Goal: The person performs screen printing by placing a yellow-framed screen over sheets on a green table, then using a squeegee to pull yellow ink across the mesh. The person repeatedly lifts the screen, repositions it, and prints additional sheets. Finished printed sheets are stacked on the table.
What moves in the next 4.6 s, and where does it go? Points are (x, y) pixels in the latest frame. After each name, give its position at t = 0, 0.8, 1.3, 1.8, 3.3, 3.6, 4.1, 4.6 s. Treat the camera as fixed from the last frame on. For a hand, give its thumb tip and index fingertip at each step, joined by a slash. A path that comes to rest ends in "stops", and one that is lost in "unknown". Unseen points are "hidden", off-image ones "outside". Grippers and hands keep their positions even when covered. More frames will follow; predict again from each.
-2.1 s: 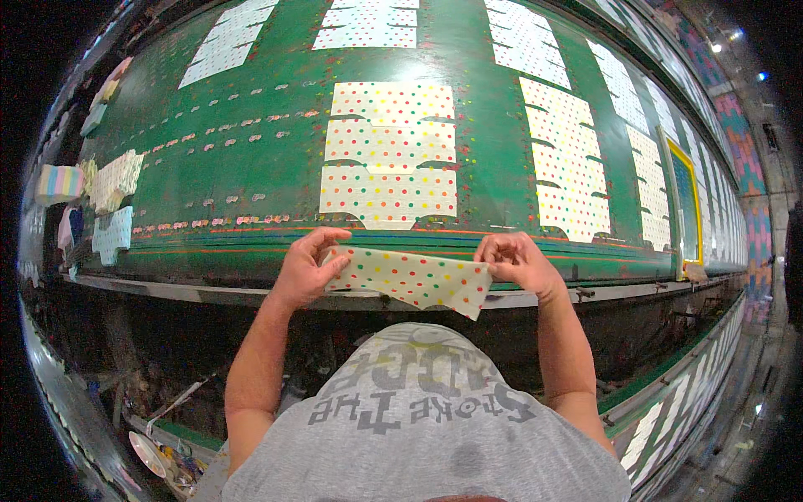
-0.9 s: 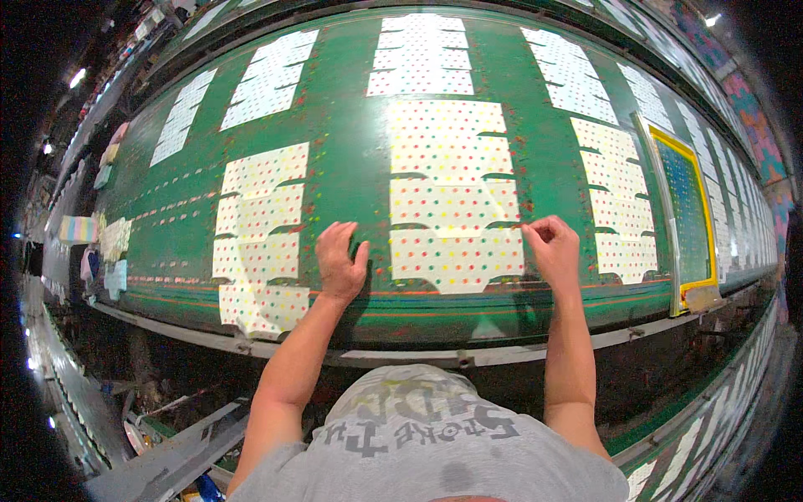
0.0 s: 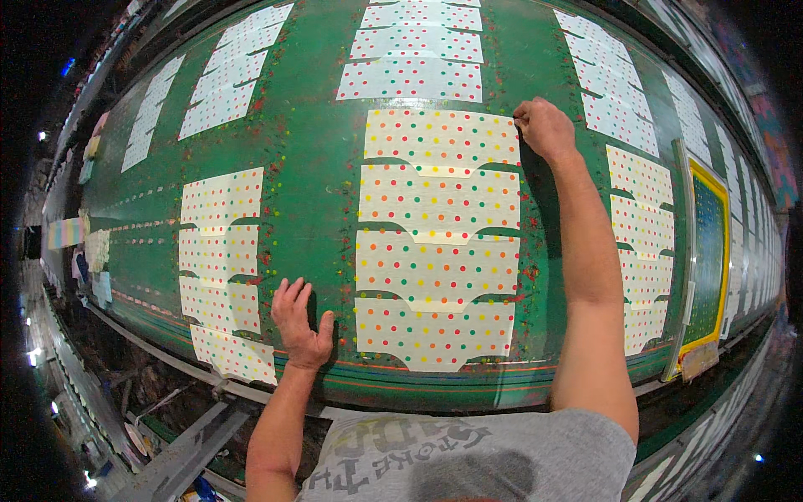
cream polka-dot fabric piece: (442, 138) (361, 237) (379, 417) (439, 411) (432, 381) stops
left hand: (331, 312)/(306, 284) (318, 310)/(289, 282) (352, 385)/(361, 381) (379, 383)/(382, 366) (525, 395)/(522, 390) (567, 401)/(560, 400) (623, 425)/(622, 414) (679, 443)/(683, 428)
right hand: (521, 120)/(520, 117) (374, 293)/(379, 283) (429, 467)/(446, 455) (526, 405)/(527, 401) (566, 387)/(569, 389) (585, 387)/(589, 387) (624, 387)/(625, 383) (610, 380)/(612, 373)

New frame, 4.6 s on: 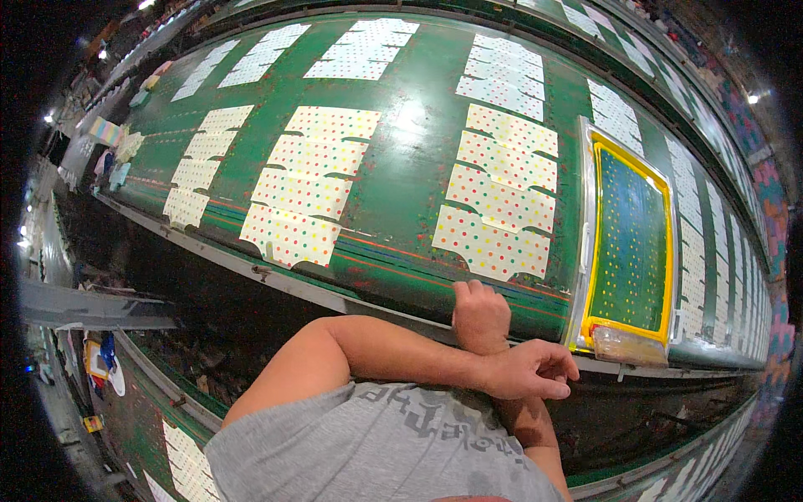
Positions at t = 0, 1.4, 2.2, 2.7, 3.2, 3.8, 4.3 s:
yellow-edged printing screen with white handles: (630, 241) (630, 241) (630, 241) (631, 257) (629, 258) (664, 258) (689, 285)
wooden squeegee: (630, 346) (630, 346) (630, 346) (627, 348) (623, 350) (658, 345) (683, 358)
left hand: (567, 394)/(577, 380) (611, 344)/(617, 347) (563, 241)/(554, 222) (551, 235)/(542, 230) (546, 238)/(539, 236) (584, 228)/(580, 231) (642, 275)/(640, 273)
right hand: (464, 303)/(464, 291) (587, 342)/(587, 329) (650, 341)/(655, 339) (670, 332)/(677, 322) (671, 326)/(671, 318) (694, 323)/(694, 315) (707, 336)/(708, 331)

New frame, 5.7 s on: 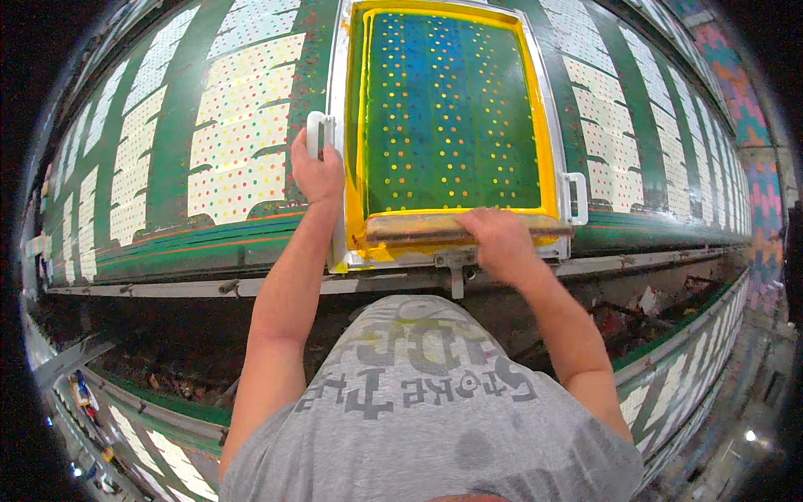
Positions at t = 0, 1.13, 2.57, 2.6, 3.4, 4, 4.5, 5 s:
yellow-edged printing screen with white handles: (449, 122) (445, 123) (445, 123) (445, 123) (455, 126) (458, 122) (452, 122) (516, 111)
wooden squeegee: (464, 230) (454, 88) (459, 81) (461, 88) (465, 246) (466, 245) (466, 247) (538, 231)
left hand: (325, 143)/(303, 130) (317, 152)/(303, 136) (316, 156)/(302, 138) (316, 155)/(302, 137) (315, 141)/(299, 128) (294, 150)/(284, 148) (295, 156)/(292, 155) (351, 131)/(344, 128)
right hand: (483, 236)/(464, 218) (462, 100)/(445, 89) (469, 82)/(449, 73) (471, 92)/(450, 82) (473, 256)/(454, 239) (562, 214)/(573, 188) (567, 202)/(568, 183) (613, 193)/(614, 177)

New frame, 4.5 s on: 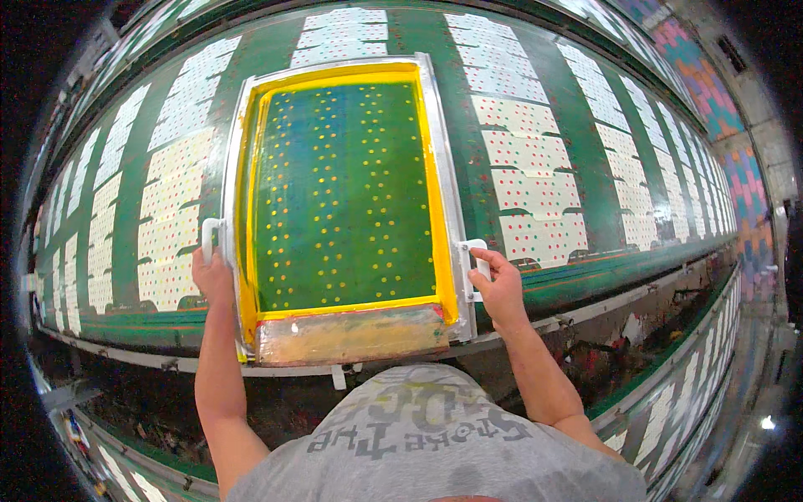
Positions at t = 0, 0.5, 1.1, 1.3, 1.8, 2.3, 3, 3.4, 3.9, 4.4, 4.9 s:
yellow-edged printing screen with white handles: (341, 203) (405, 180) (514, 187) (517, 185) (518, 191) (523, 189) (524, 196) stops
wooden squeegee: (351, 336) (413, 317) (538, 302) (544, 299) (529, 297) (551, 287) (557, 291) (540, 187) (509, 90) (507, 84) (535, 162)
left hand: (214, 250)/(212, 248) (245, 230)/(241, 227) (405, 218)/(399, 220) (419, 217)/(412, 218) (427, 219)/(418, 217) (434, 218)/(421, 209) (441, 221)/(423, 197) (437, 225)/(420, 204) (430, 231)/(416, 211) (429, 234)/(412, 216) (431, 224)/(417, 205)
right hand: (469, 274)/(472, 251) (531, 252)/(533, 231) (607, 247)/(606, 236) (611, 248)/(609, 237) (584, 304)/(584, 287) (575, 291)/(565, 279) (575, 292)/(562, 279) (551, 193)/(540, 181) (518, 93)/(504, 82) (520, 86)/(505, 78) (547, 161)/(531, 154)

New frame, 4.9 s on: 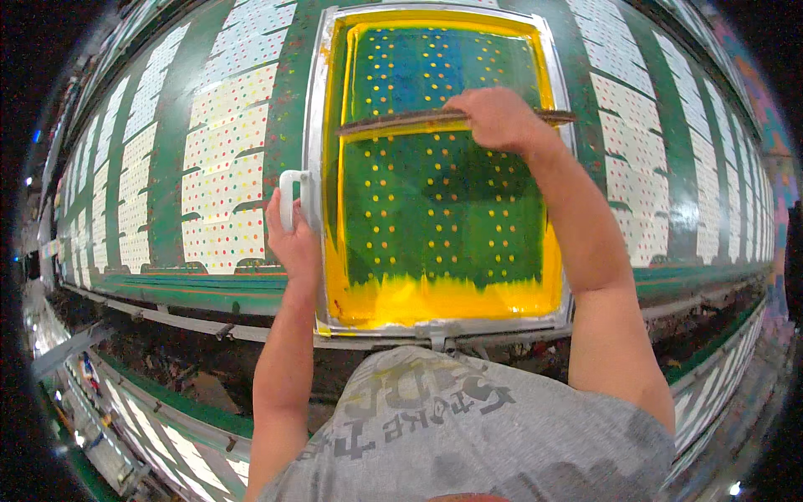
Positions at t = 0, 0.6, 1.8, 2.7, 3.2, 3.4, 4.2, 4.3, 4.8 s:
yellow-edged printing screen with white handles: (442, 169) (442, 169) (447, 161) (572, 160) (621, 176) (624, 179) (617, 180) stops
wooden squeegee: (454, 122) (458, 293) (450, 306) (571, 292) (624, 294) (626, 294) (643, 290) (644, 290) (644, 300)
left hand: (295, 207)/(278, 189) (301, 193)/(283, 176) (282, 198)/(277, 196) (411, 173)/(401, 170) (529, 193)/(519, 193) (529, 193)/(521, 194) (537, 168)/(523, 160) (540, 157)/(526, 148) (548, 147)/(534, 145)
right hand: (472, 120)/(452, 110) (475, 301)/(457, 285) (570, 268)/(575, 245) (653, 256)/(656, 240) (680, 260)/(681, 248) (682, 262)/(683, 250) (654, 304)/(654, 291) (648, 302)/(646, 289) (650, 307)/(643, 294)

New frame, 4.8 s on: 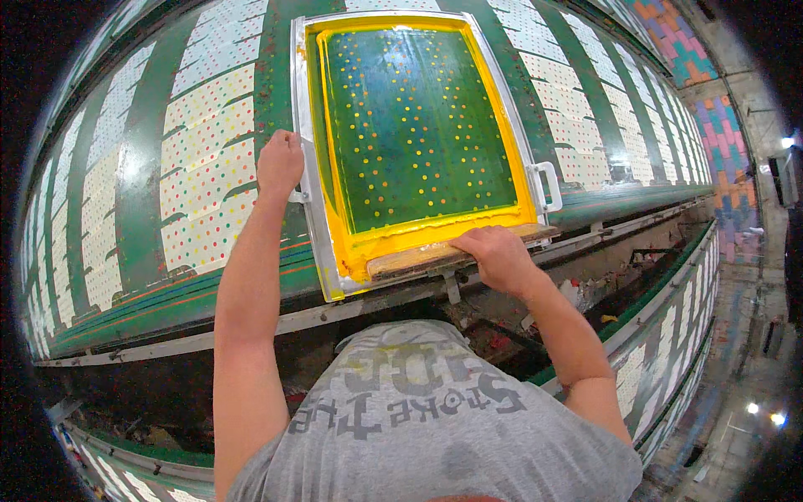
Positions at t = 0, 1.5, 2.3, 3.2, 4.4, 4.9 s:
yellow-edged printing screen with white handles: (414, 138) (414, 138) (414, 138) (416, 138) (416, 130) (485, 110)
wooden squeegee: (462, 250) (395, 19) (423, 104) (453, 253) (449, 252) (517, 220)
left hand: (294, 133)/(289, 136) (273, 149)/(276, 157) (275, 141)/(278, 147) (278, 133)/(273, 143) (265, 140)/(260, 157) (343, 92)/(338, 108)
right hand: (476, 257)/(456, 243) (402, 19)/(387, 12) (431, 102)/(412, 95) (468, 263)/(445, 249) (547, 190)/(544, 175) (589, 171)/(587, 158)

